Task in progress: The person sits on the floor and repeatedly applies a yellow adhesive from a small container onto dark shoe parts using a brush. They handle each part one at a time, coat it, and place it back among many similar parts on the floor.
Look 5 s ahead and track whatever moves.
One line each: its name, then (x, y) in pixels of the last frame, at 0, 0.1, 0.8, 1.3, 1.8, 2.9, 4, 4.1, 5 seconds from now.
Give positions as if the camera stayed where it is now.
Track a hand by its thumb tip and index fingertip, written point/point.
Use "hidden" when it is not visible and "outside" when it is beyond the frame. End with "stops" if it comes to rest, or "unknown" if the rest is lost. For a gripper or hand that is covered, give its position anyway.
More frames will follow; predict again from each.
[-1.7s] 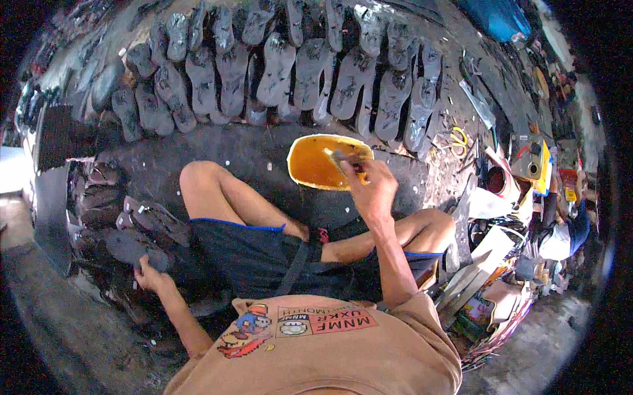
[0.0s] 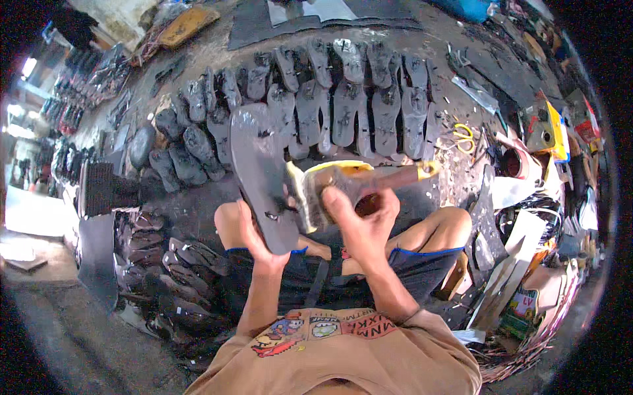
wide glue brush with yellow-tipped handle: (356, 184) (340, 192) (399, 97) (428, 161) (445, 160) (379, 208) (364, 112) (363, 146) (411, 186)
dark flip-flop: (262, 178) (267, 175) (300, 189) (277, 52) (298, 65) stops
dark flip-flop: hidden hidden hidden hidden hidden (233, 210) (301, 209) (265, 191) (236, 118)
left hand: (247, 219)/(277, 197) (245, 213)/(269, 188) (276, 213)/(301, 192) (269, 61)/(279, 56) (176, 203)/(166, 200) (228, 269)/(217, 240) (277, 236)/(298, 220) (257, 224)/(280, 202) (220, 135)/(235, 129)
right hand: (318, 184)/(334, 172) (312, 194)/(329, 179) (359, 103)/(370, 108) (421, 154)/(425, 157) (437, 155)/(438, 159) (385, 195)/(389, 191) (337, 122)/(351, 125) (340, 139)/(354, 142) (400, 180)/(409, 176)

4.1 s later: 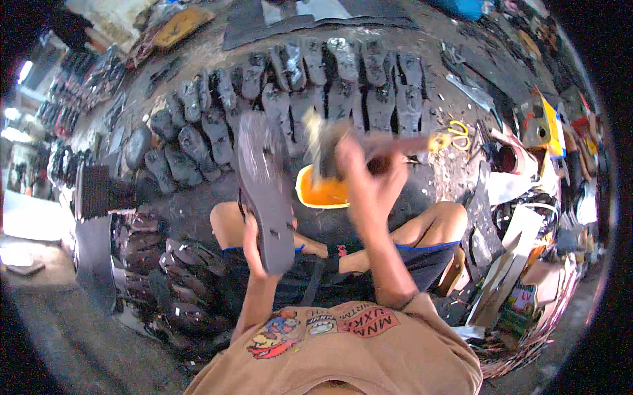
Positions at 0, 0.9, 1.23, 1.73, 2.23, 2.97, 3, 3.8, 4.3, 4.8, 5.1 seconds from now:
wide glue brush with yellow-tipped handle: (364, 148) (410, 188) (432, 192) (367, 178) (388, 199) (330, 148) (330, 139) (325, 206) (395, 191) (415, 184) (375, 176)
dark flip-flop: (265, 193) (236, 118) (257, 107) stops
dark flip-flop: hidden hidden hidden hidden (252, 243) (291, 217) (291, 211) (261, 176) (157, 152) (204, 138) (204, 138)
left hand: (257, 225)/(280, 203) (219, 135)/(235, 129) (190, 173)/(187, 177) (144, 234)/(142, 235) (231, 264)/(225, 256) (274, 229)/(297, 217) (274, 228)/(297, 215) (249, 204)/(275, 185) (156, 172)/(161, 154) (183, 167)/(179, 170) (154, 206)/(150, 208)
right hand: (342, 141)/(355, 144) (400, 182)/(409, 178) (423, 189)/(430, 193) (373, 178)/(379, 175) (390, 193)/(394, 191) (330, 151)/(343, 138) (335, 141)/(348, 133) (292, 203)/(313, 186) (374, 196)/(383, 188) (412, 179)/(417, 181) (373, 179)/(383, 175)

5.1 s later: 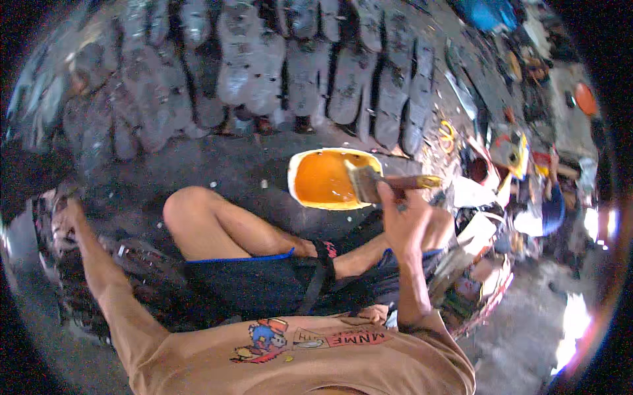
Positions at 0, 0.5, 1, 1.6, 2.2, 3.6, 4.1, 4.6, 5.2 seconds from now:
wide glue brush with yellow-tipped handle: (388, 184) (418, 188) (440, 190) (398, 227) (407, 234) (385, 175) (417, 186) (439, 182) (425, 216)
dark flip-flop: hidden (72, 196) (223, 212) (288, 218) (276, 188) (294, 57) stops
dark flip-flop: hidden hidden hidden hidden hidden hidden (81, 221) (229, 232) (305, 236)
left hand: (70, 184)/(67, 187) (96, 232)/(78, 228) (236, 264)/(226, 240) (289, 270)/(308, 240) (279, 270)/(299, 226) (71, 225)/(62, 227) (102, 262)/(76, 261) (238, 275)/(234, 255) (300, 296)/(309, 251)
right hand: (386, 188)/(396, 184) (419, 186)/(421, 182) (427, 206)/(441, 192) (389, 223)/(398, 205) (365, 266)/(387, 242) (385, 184)/(393, 178) (413, 188)/(415, 184) (429, 187)/(433, 174) (415, 218)/(417, 207)

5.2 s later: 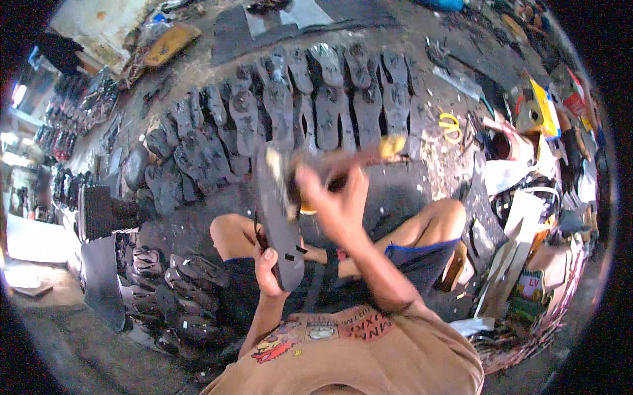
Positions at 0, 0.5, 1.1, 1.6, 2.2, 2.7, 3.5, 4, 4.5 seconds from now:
wide glue brush with yellow-tipped handle: (326, 168) (323, 190) (440, 163) (423, 161) (387, 166) (416, 173) (316, 158) (312, 198) (321, 236)
dark flip-flop: (279, 217) (258, 182) (295, 97) (311, 107) stops
dark flip-flop: hidden hidden hidden hidden (142, 271) (267, 270) (280, 225) (252, 188) (210, 187)
left hand: (264, 252)/(283, 228) (237, 226)/(261, 200) (274, 104)/(290, 98) (157, 222)/(152, 223) (143, 278)/(139, 277) (269, 317)/(263, 289) (258, 252)/(285, 233) (253, 231)/(258, 204) (191, 218)/(207, 200)
right hand: (303, 167)/(317, 164) (297, 199)/(312, 190) (436, 154)/(435, 157) (420, 161)/(427, 162) (378, 168)/(384, 166) (408, 185)/(419, 167) (300, 161)/(309, 156) (278, 222)/(291, 207) (308, 244)/(315, 229)

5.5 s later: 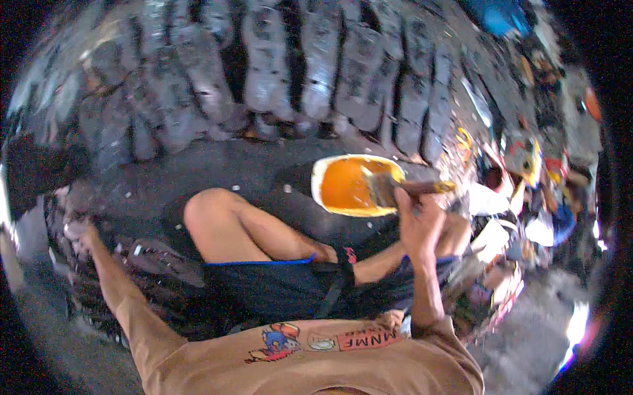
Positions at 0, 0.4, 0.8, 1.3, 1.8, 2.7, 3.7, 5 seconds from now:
wide glue brush with yellow-tipped handle: (404, 189) (439, 193) (401, 210) (444, 189) (436, 170) (414, 263) (470, 200) (440, 196)
dark flip-flop: hidden (86, 221) (236, 266) (260, 251) (373, 261) (383, 221) hidden (446, 127)
left hand: (86, 216)/(77, 236) (78, 245)/(79, 244) (214, 310)/(198, 285) (238, 278)/(231, 256) (316, 268)/(333, 245) (304, 244)/(327, 201) (262, 182)/(255, 162) (72, 328)/(72, 333)
right hand: (402, 195)/(408, 190) (433, 190)/(435, 184) (408, 204)/(407, 202) (451, 193)/(442, 185) (418, 185)/(421, 173) (404, 263)/(410, 244) (451, 205)/(463, 196) (441, 196)/(436, 190)

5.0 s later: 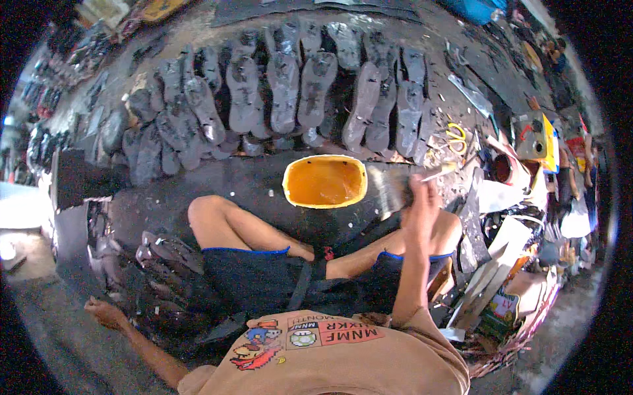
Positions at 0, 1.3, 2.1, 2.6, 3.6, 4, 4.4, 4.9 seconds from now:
wide glue brush with yellow-tipped handle: (413, 184) (413, 178) (375, 138) (331, 171) (392, 195) (378, 178) (369, 168) (402, 182)
dark flip-flop: hidden (210, 223) (214, 226) (270, 220) (68, 189) (138, 151) (156, 141) (156, 141)
left hand: (91, 295)/(90, 301) (220, 238)/(210, 222) (230, 253)/(232, 230) (244, 250)/(269, 221) (112, 188)/(112, 171) (150, 168)/(145, 161) (116, 264)/(110, 273) (119, 250)/(105, 248)
right hand: (411, 182)/(409, 179) (433, 180)/(425, 178) (359, 155)/(368, 136) (301, 170)/(321, 163) (367, 200)/(377, 194) (366, 174)/(378, 168) (374, 174)/(385, 171) (402, 179)/(406, 177)

